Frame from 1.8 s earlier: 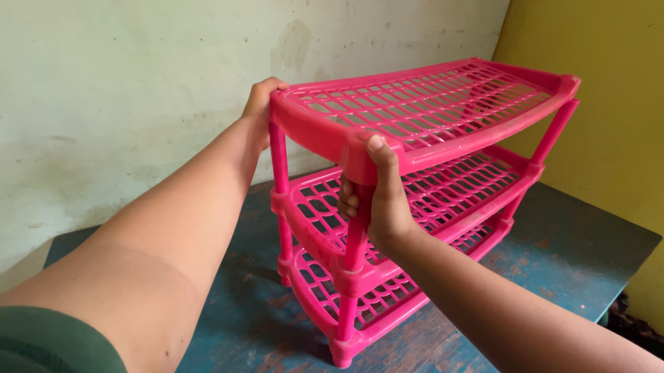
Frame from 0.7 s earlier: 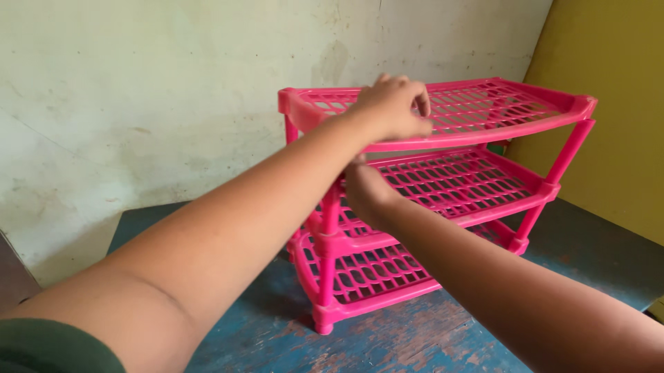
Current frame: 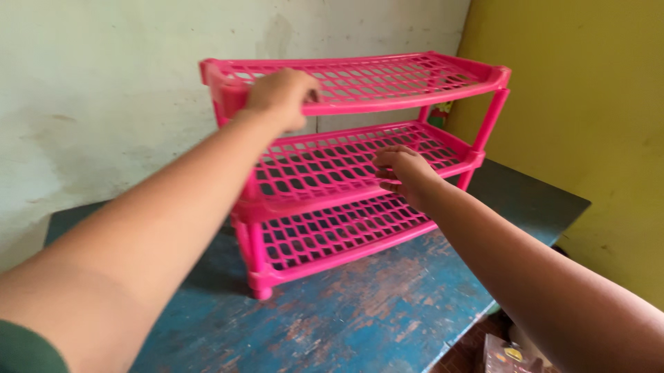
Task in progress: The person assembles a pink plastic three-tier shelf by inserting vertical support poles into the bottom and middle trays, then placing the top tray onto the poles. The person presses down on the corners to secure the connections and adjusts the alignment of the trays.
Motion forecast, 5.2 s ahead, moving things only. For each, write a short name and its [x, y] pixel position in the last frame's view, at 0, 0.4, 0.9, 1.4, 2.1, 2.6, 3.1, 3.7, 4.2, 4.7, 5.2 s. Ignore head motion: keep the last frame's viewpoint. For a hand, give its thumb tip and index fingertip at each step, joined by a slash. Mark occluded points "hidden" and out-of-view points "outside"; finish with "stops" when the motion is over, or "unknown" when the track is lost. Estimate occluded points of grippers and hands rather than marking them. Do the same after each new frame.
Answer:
pink plastic shelf frame with poles: [353, 176] [328, 185] [288, 195] [269, 198] [282, 203] [266, 214] [204, 215] [195, 219] stops
pink plastic lattice tray: [358, 80] [337, 92] [262, 100] [242, 97] [249, 105] [221, 111] [179, 110] [188, 113] [197, 110] [198, 99] [206, 98]
left hand: [296, 111]/[315, 101] [269, 134]/[285, 113] [296, 148]/[298, 117] [272, 153]/[276, 113] [290, 139]/[296, 122] [265, 147]/[270, 130] [381, 177]/[383, 173] [352, 101]/[359, 109] [356, 99]/[362, 108] [358, 72]/[366, 82] [365, 75]/[371, 83]
right hand: [379, 158]/[377, 153] [386, 163]/[386, 157] [363, 165]/[361, 161] [355, 166]/[353, 161] [388, 149]/[397, 137] [425, 131]/[448, 121] [405, 106]/[397, 112] [392, 113]/[380, 116] [396, 111]/[384, 112] [401, 108]/[382, 118] [404, 110]/[384, 118]

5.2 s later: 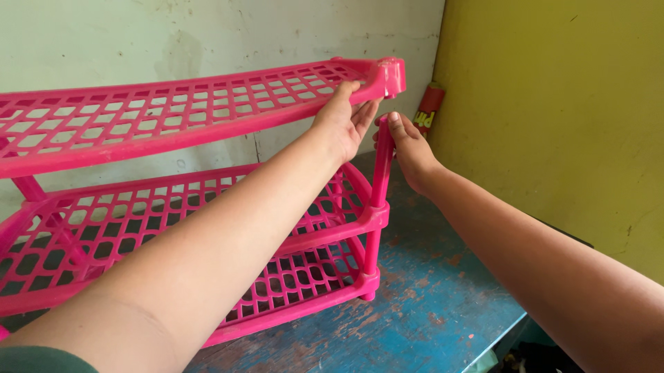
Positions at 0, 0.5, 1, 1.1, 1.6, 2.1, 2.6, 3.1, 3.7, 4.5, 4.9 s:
pink plastic shelf frame with poles: [192, 225] [196, 226] [191, 226] [192, 226] [192, 225] [198, 227] [195, 229] [182, 230] [175, 233] [190, 240] [188, 247]
pink plastic lattice tray: [197, 108] [195, 119] [191, 119] [192, 117] [193, 117] [197, 119] [192, 124] [177, 124] [167, 130] [183, 138] [179, 143]
left hand: [356, 81]/[363, 89] [358, 107]/[364, 115] [355, 110]/[360, 113] [355, 109]/[360, 112] [354, 108]/[359, 113] [356, 110]/[361, 115] [346, 114]/[352, 118] [334, 115]/[340, 123] [327, 127]/[334, 134] [365, 123]/[377, 132] [372, 128]/[388, 140]
right hand: [395, 114]/[377, 123] [396, 122]/[379, 119] [398, 122]/[382, 122] [398, 128]/[383, 118] [394, 128]/[380, 120] [394, 127]/[380, 120] [379, 131]/[372, 123] [360, 135]/[357, 129] [385, 98]/[345, 133] [388, 109]/[370, 119] [385, 111]/[373, 131]

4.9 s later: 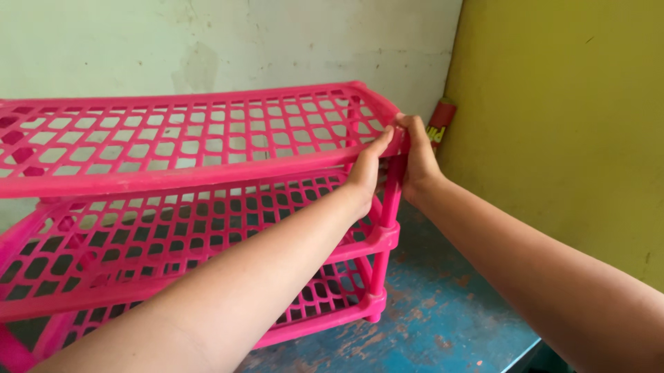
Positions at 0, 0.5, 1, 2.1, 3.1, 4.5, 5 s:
pink plastic shelf frame with poles: [202, 238] [201, 241] [199, 252] [196, 251] [195, 253] [201, 246] [211, 232]
left hand: [388, 129]/[402, 142] [387, 135]/[395, 167] [390, 144]/[401, 165] [389, 138]/[395, 154] [388, 143]/[405, 167] [393, 180]/[397, 192] [399, 223]/[391, 198]
right hand: [402, 113]/[388, 132] [411, 115]/[385, 150] [423, 122]/[399, 133] [406, 114]/[391, 130] [409, 120]/[393, 132] [421, 118]/[399, 151] [393, 131]/[397, 142]

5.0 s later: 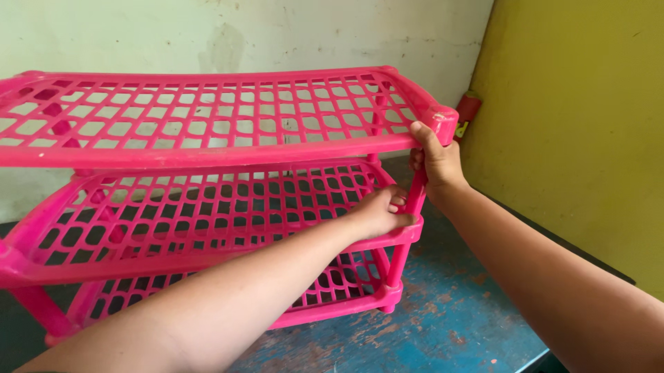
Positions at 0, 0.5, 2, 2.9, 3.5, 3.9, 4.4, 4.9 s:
pink plastic shelf frame with poles: [228, 218] [217, 219] [215, 232] [198, 242] [204, 245] [199, 251] [208, 258] [212, 268]
pink plastic lattice tray: [228, 114] [213, 113] [138, 114] [131, 117] [130, 115] [123, 116] [127, 122] [135, 134]
left hand: [416, 222]/[409, 195] [406, 212]/[398, 188] [340, 70]/[330, 64] [328, 102]/[325, 83] [324, 100]/[324, 81] [339, 85]/[320, 93] [340, 86]/[325, 97] [345, 88]/[329, 96]
right hand: [417, 127]/[420, 139] [391, 124]/[394, 134] [340, 111]/[331, 104] [311, 115]/[308, 103] [314, 114]/[309, 102] [335, 99]/[315, 100] [342, 92]/[315, 96] [330, 115]/[314, 102]

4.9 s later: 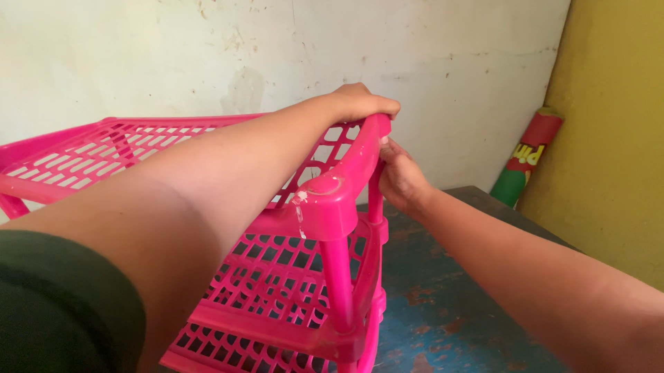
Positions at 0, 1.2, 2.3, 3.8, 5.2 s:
pink plastic shelf frame with poles: [265, 282] [258, 267] [262, 267] [249, 260] [251, 242]
pink plastic lattice tray: [213, 164] [211, 154] [214, 156] [202, 152] [208, 148]
left hand: [393, 116]/[379, 124] [382, 113]/[384, 121] [389, 137]/[388, 137] [370, 127]/[367, 137] [338, 124]/[348, 124]
right hand: [380, 142]/[365, 131] [388, 95]/[356, 122] [382, 108]/[353, 129] [366, 97]/[362, 104] [330, 51]/[359, 71]

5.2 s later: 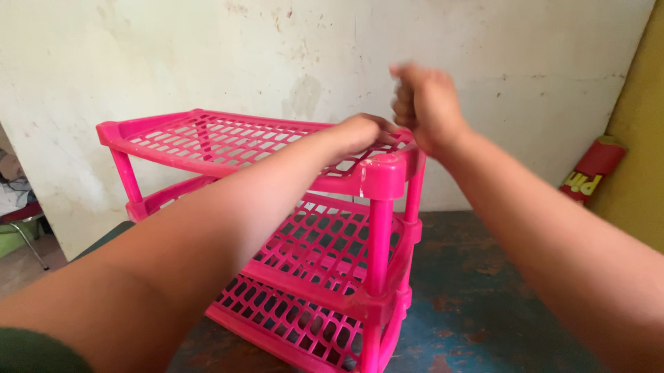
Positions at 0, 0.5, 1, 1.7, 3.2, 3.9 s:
pink plastic shelf frame with poles: [296, 238] [301, 234] [315, 228] [341, 229] [406, 214] [400, 223]
pink plastic lattice tray: [270, 147] [279, 145] [294, 142] [333, 151] [413, 139] [407, 146]
left hand: [391, 137]/[401, 138] [369, 141]/[375, 144] [386, 141]/[394, 144] [352, 192]/[358, 168] [363, 159]/[376, 153] [318, 150]/[315, 139]
right hand: [397, 68]/[423, 88] [354, 103]/[390, 119] [371, 121]/[395, 141] [438, 194]/[431, 177] [508, 195]/[507, 153] [506, 167]/[522, 142]

